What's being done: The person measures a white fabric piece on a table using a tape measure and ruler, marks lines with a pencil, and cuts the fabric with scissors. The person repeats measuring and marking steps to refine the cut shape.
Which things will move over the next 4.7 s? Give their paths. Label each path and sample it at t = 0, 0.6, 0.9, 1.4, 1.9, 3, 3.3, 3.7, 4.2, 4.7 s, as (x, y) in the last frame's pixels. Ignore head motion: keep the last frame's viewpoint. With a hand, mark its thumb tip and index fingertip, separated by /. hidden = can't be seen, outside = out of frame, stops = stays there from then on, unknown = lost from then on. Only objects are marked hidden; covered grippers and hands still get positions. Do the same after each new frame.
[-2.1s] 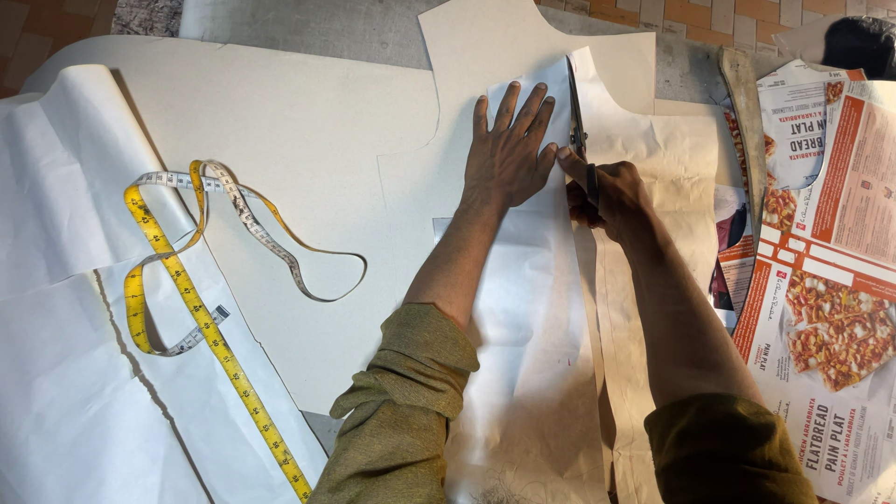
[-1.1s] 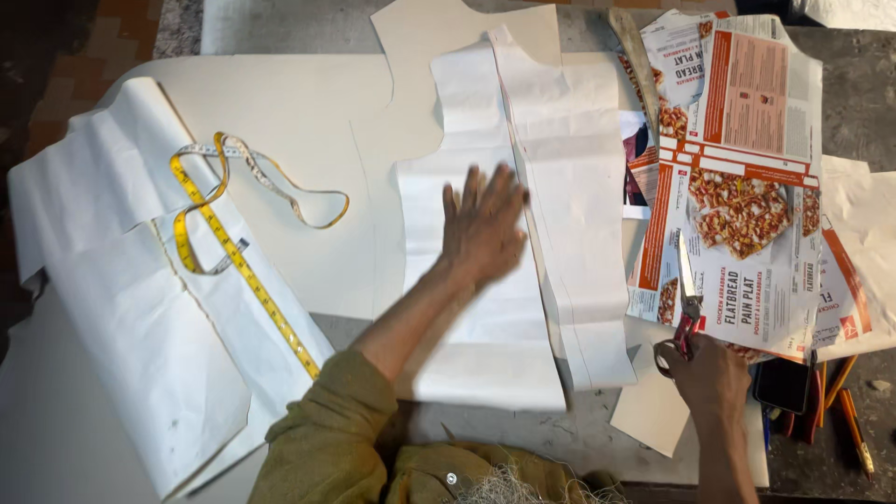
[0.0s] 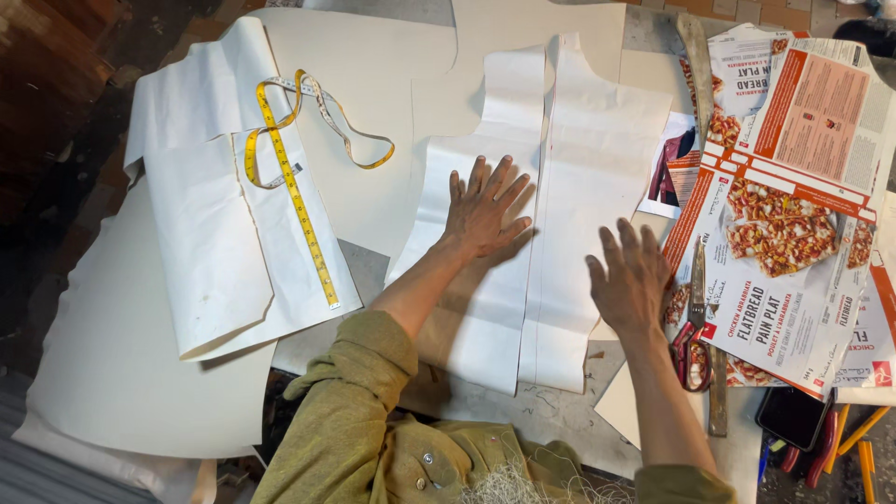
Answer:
red-handled scissors: (696, 316) (696, 316) (696, 316) (700, 319) (557, 299) (535, 288) stops
yellow and white tape measure: (280, 140) (280, 140) (280, 140) (280, 140) (280, 140) (271, 146) (344, 134) (456, 174) (503, 281) (515, 278)
left hand: (527, 226)/(524, 180) (542, 225)/(541, 180) (542, 230)/(542, 182) (538, 232)/(542, 190) (540, 233)/(541, 190) (240, 153)/(244, 147) (383, 151)/(378, 148) (455, 135)/(458, 131) (456, 149)/(461, 142) (475, 187)/(471, 155)
right hand: (592, 262)/(607, 233) (544, 270)/(560, 232) (541, 275)/(556, 237) (683, 334)/(713, 324) (568, 306)/(559, 290) (549, 302)/(547, 283) (487, 249)/(497, 206) (492, 255)/(503, 220) (637, 223)/(635, 230) (618, 202)/(627, 190)

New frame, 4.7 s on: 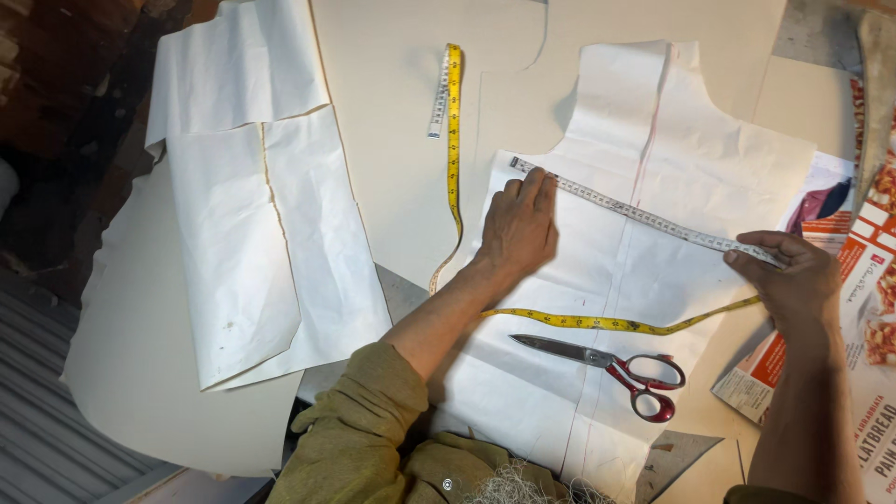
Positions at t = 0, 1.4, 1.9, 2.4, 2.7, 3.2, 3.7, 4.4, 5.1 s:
yellow and white tape measure: (574, 321) (612, 303) (623, 304) (627, 303) (627, 302) (628, 302) (627, 301) (631, 301) (623, 303)
left hand: (548, 218)/(548, 177) (543, 225)/(530, 171) stops
right hand: (728, 258)/(742, 242) (776, 237)/(791, 232) (780, 238)/(792, 230) (773, 253)/(781, 239) (788, 239)/(790, 241) (774, 241)/(792, 242) (770, 240)/(791, 245) (798, 242)/(804, 242) (780, 250)/(791, 240)

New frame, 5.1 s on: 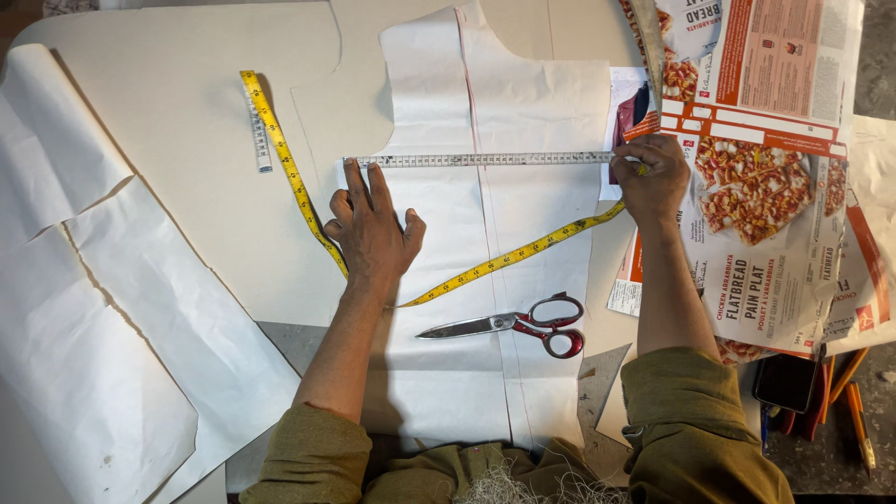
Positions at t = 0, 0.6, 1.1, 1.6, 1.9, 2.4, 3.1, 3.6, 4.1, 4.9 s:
yellow and white tape measure: (508, 259) (507, 260) (506, 259) (485, 262) (475, 264) (493, 263) (477, 272) (479, 272) (482, 267) (471, 274)
yellow pencil: (860, 424) (860, 424) (860, 424) (860, 424) (849, 389) (741, 301) (466, 218) (468, 219) (503, 168) (450, 162)
left hand: (409, 217)/(371, 171) (408, 217)/(370, 171) (411, 219)/(373, 169) (393, 223)/(361, 182) (398, 220)/(361, 175) (409, 215)/(369, 170) (413, 213)/(370, 168) (412, 213)/(371, 168) (397, 203)/(360, 160) (398, 173)/(373, 111)
right hand: (617, 162)/(621, 151) (616, 163)/(608, 156) (647, 161)/(632, 153) (891, 400)/outside (833, 381)/(849, 384) (709, 299)/(717, 302) (450, 206)/(448, 206) (452, 206)/(451, 207) (499, 164)/(489, 150) (443, 153)/(438, 145)

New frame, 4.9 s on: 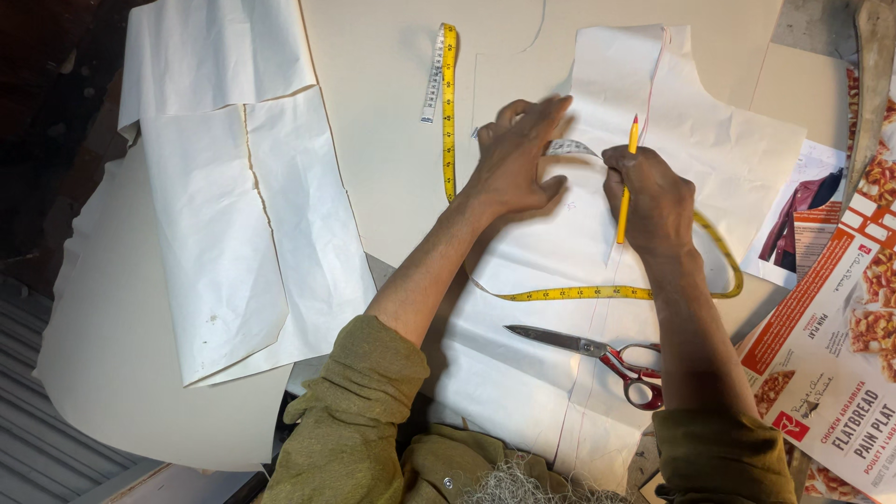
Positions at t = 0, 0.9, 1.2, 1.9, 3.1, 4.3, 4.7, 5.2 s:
yellow and white tape measure: (588, 293) (538, 293) (531, 294) (525, 295) (526, 295) (515, 300) (512, 301) (526, 297)
yellow pencil: (627, 179) (621, 174) (610, 178) (614, 180) (589, 160) (545, 146) (546, 143) (559, 141)
left hand: (554, 170)/(560, 103) (461, 142)/(452, 130) (511, 187)/(510, 159) (513, 204)/(508, 164) (509, 204)/(502, 157) (509, 202)/(507, 165) (508, 203)/(511, 158) (511, 204)/(513, 155)
right hand: (612, 167)/(614, 158) (593, 172)/(600, 158) (585, 179)/(594, 164) (587, 177)/(598, 165) (565, 155)/(574, 145) (522, 145)/(532, 134) (524, 141)/(534, 134) (529, 152)/(543, 133)

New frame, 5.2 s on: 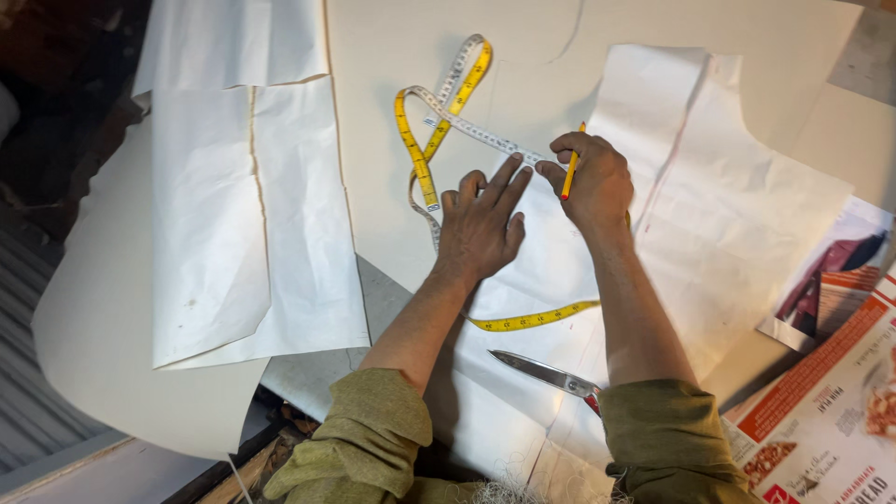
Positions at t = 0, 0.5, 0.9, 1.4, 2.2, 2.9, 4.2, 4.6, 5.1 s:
yellow and white tape measure: (518, 322) (528, 278) (535, 273) (542, 268) (579, 307) outside (594, 336) (589, 338) (581, 340)
yellow pencil: (573, 162) (685, 212) (689, 209) (679, 213) (721, 381) hidden (729, 419) (712, 414) (705, 415)
left hand: (515, 222)/(523, 171) (514, 223)/(523, 174) (511, 221)/(519, 173) (507, 220)/(517, 173) (527, 297)/(516, 276) (318, 342)/(319, 325) (482, 264)/(478, 256) (483, 327)/(479, 288) (486, 326)/(471, 285)
right hand: (542, 170)/(559, 150) (654, 206)/(653, 202) (665, 198)/(671, 195) (657, 203)/(664, 200) (663, 352)/(681, 344) outside (684, 385)/(691, 388) (669, 388)/(676, 392) (661, 391)/(673, 388)

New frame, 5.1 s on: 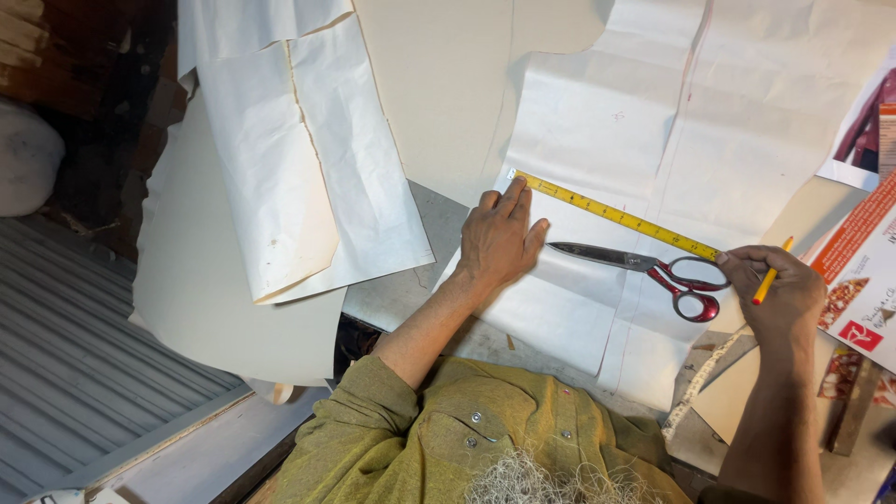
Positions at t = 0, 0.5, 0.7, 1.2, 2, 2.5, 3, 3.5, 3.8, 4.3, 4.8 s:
yellow and white tape measure: (637, 224) (647, 226) (650, 228) (651, 228) (669, 233) (672, 228) (657, 202) (663, 208) (655, 205) (656, 228) (652, 229)
yellow pencil: (771, 272) (787, 274) (791, 276) (789, 278) (828, 295) (815, 284) (791, 285) (797, 278) (805, 277) (804, 278) (797, 278)
large folded white paper sheet: (301, 119) (301, 119) (301, 119) (301, 119) (301, 119) (301, 119) (281, 110) (392, 122) (397, 133) stops
left hand: (542, 225)/(521, 192) (547, 228)/(522, 193) (547, 230)/(521, 192) (544, 231)/(519, 194) (517, 183)/(528, 175) (522, 176)/(531, 172) (377, 167)/(311, 136) (465, 224)/(432, 180) (561, 236)/(554, 195) (552, 233)/(534, 190) (551, 234)/(535, 193)
right hand: (724, 259)/(735, 255) (747, 259)/(756, 257) (749, 258)/(759, 257) (749, 263)/(754, 259) (780, 264)/(784, 264) (757, 265)/(779, 260) (753, 261)/(770, 261) (749, 267)/(770, 257) stops

